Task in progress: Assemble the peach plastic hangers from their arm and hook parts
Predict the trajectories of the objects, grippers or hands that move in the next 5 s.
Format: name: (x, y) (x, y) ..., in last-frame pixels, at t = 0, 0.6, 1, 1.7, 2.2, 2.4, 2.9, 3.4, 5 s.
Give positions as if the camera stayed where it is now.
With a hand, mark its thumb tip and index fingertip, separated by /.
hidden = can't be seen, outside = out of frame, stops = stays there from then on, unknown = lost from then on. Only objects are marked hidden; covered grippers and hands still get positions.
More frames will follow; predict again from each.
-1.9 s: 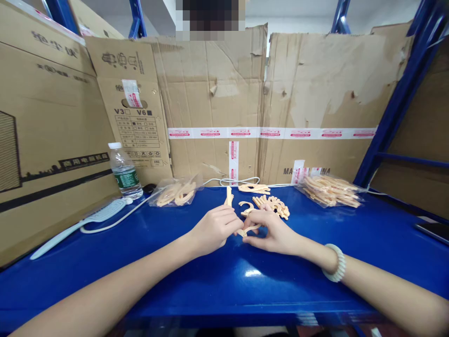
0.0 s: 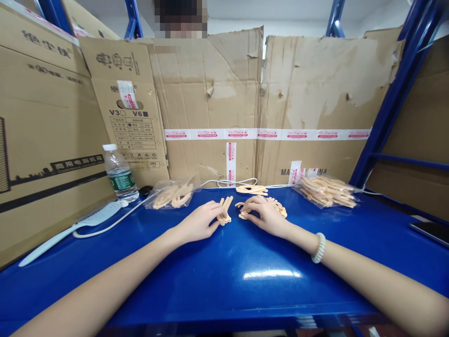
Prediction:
peach folding hanger: (251, 188) (250, 185) (248, 182) (243, 210) (242, 208) (236, 204) (235, 209) (240, 219) (230, 241)
small peach hanger end piece: hidden hidden hidden hidden hidden hidden (271, 185) (263, 191) hidden
curved peach hanger arm: hidden hidden hidden hidden hidden (247, 224) (252, 218) (250, 233) hidden
peach hanger hook: hidden hidden hidden hidden hidden (234, 210) (248, 214) (244, 234) hidden
left hand: (221, 220)/(227, 221) (242, 236)/(249, 236) (240, 233)/(246, 233) (239, 223)/(242, 216) (237, 220)/(235, 213) (229, 209)/(223, 203) (228, 205)/(229, 205) (244, 225)/(241, 234) (248, 232)/(248, 249)
right hand: (244, 215)/(240, 214) (252, 186)/(251, 184) (253, 187)/(250, 181) (258, 226)/(250, 204) (256, 212)/(254, 208) (257, 211)/(256, 214) (265, 198)/(270, 202) (259, 210)/(258, 209) unknown

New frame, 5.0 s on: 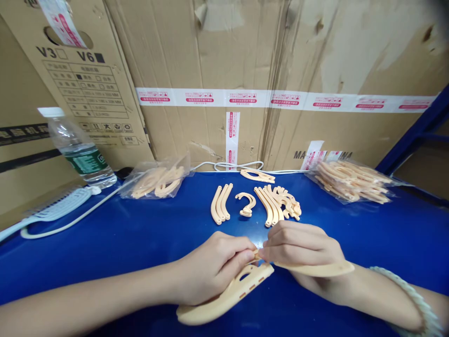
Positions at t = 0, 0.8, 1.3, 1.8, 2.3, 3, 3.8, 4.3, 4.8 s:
peach folding hanger: (228, 292) (237, 260) (233, 259) (233, 256) (233, 255) (237, 240) (234, 234) (233, 235) (227, 227)
small peach hanger end piece: hidden (302, 186) (301, 198) (304, 198) (307, 197) stops
curved peach hanger arm: hidden (257, 253) (254, 252) (253, 250) (250, 247) (255, 223) (280, 222) (292, 220) (295, 203)
peach hanger hook: hidden (233, 264) (231, 261) (230, 258) (231, 257) (242, 247) (251, 221) (252, 222) (244, 214)
left hand: (254, 250)/(254, 275) (249, 222)/(250, 217) (245, 220)/(250, 214) (241, 216)/(248, 214) (238, 212)/(248, 209) (251, 234)/(254, 220) (239, 218)/(245, 230) (241, 219)/(245, 237) (233, 211)/(236, 223)

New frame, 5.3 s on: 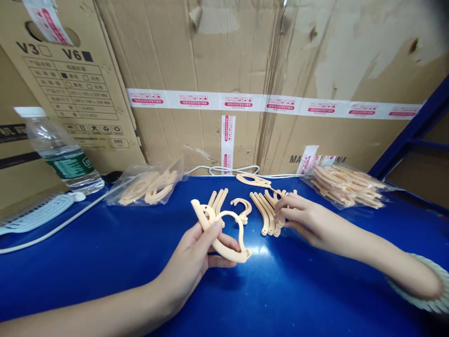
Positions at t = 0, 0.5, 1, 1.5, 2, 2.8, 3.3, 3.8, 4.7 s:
peach folding hanger: (221, 236) (221, 234) (221, 233) (226, 238) (235, 227) (246, 245) (240, 249) (241, 253) (220, 271)
small peach hanger end piece: hidden hidden hidden hidden (254, 234) (276, 269) (276, 273) (266, 255) (300, 192)
peach hanger hook: (239, 223) (239, 221) (242, 221) (259, 278) (251, 277) (222, 293) (222, 297) (221, 305) (229, 263)
left hand: (226, 219)/(231, 229) (227, 219)/(231, 235) (231, 231)/(229, 233) (234, 230)/(236, 245) (233, 234)/(243, 233) (231, 248)/(243, 232) (237, 248)/(234, 243) (239, 250)/(233, 250) (233, 217)/(227, 229)
right hand: (285, 220)/(279, 229) (291, 224)/(283, 231) (291, 230)/(282, 239) (277, 275)/(245, 262) (277, 248)/(262, 221) (257, 251)/(263, 273) (254, 261)/(263, 270) (266, 266)/(262, 271) (303, 190)/(301, 193)

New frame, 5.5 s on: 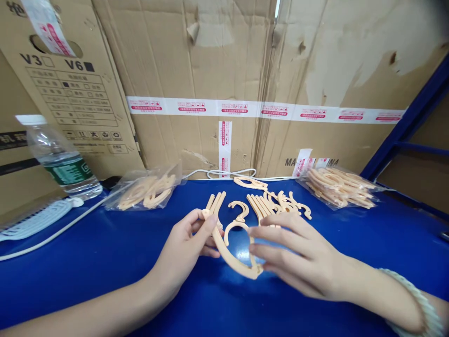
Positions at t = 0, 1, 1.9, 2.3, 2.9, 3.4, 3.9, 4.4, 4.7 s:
peach folding hanger: (228, 255) (230, 260) (200, 236) (189, 206) (197, 216) (199, 202) stops
peach hanger hook: (246, 234) (259, 282) (268, 267) (258, 240) (239, 215) stops
left hand: (224, 214)/(217, 226) (251, 282)/(249, 285) (236, 280)/(237, 292) (193, 225)/(201, 229) (186, 229)/(201, 233) (204, 263)/(220, 227) (226, 260)/(231, 215) unknown
right hand: (271, 261)/(254, 247) (258, 291)/(255, 282) (255, 281)/(259, 280) (255, 251)/(255, 249) (235, 217)/(232, 214) (264, 253)/(248, 220) (268, 250)/(252, 210) (290, 221)/(278, 204) (286, 213)/(276, 201)

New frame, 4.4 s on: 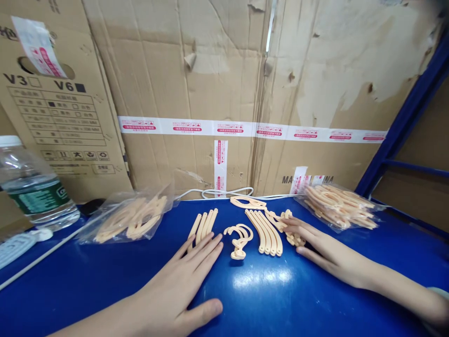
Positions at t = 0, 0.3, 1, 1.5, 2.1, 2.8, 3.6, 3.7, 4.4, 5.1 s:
peach folding hanger: (248, 202) (248, 202) (243, 203) (243, 201) (238, 201) (257, 285) (232, 278) (228, 278) (233, 295) outside
small peach hanger end piece: hidden hidden hidden hidden hidden hidden (278, 274) (280, 269) (285, 241) (295, 299)
right hand: (296, 251)/(280, 229) (290, 241)/(277, 225) (249, 205)/(247, 199) (250, 203)/(249, 198) (241, 197)/(242, 194) (270, 269)/(264, 252) (265, 286)/(265, 280) (267, 274)/(268, 276) (270, 274)/(274, 263) (263, 307)/(252, 321)

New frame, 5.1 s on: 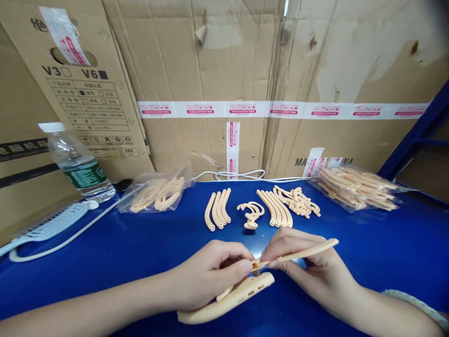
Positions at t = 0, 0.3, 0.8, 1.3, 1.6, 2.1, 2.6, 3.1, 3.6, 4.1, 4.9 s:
peach folding hanger: (232, 295) (232, 312) (233, 314) (223, 272) (234, 269) (234, 263) (242, 249) (238, 246) (233, 243) (233, 244) (237, 245)
small peach hanger end piece: (302, 253) (309, 287) (310, 318) (307, 184) (306, 197) hidden hidden hidden hidden hidden hidden
curved peach hanger arm: hidden hidden hidden (241, 265) (250, 260) (249, 253) (262, 234) (283, 229) (294, 213) (264, 208) (266, 207)
left hand: (254, 264)/(256, 284) (254, 271)/(248, 296) (255, 275)/(243, 298) (245, 229)/(250, 239) (239, 244)/(251, 229) (240, 230)/(248, 220) (252, 249)/(252, 235) (245, 234)/(250, 249) (239, 226)/(236, 246) (239, 226)/(238, 244) (249, 247)/(247, 231)
right hand: (272, 258)/(263, 266) (279, 279)/(254, 283) (283, 295)/(256, 283) (303, 195)/(297, 190) (306, 196)/(297, 191) (272, 270)/(257, 262) (271, 276)/(254, 274) (272, 260)/(267, 268) (289, 229)/(270, 226) (272, 221)/(258, 221) (275, 257)/(253, 248)

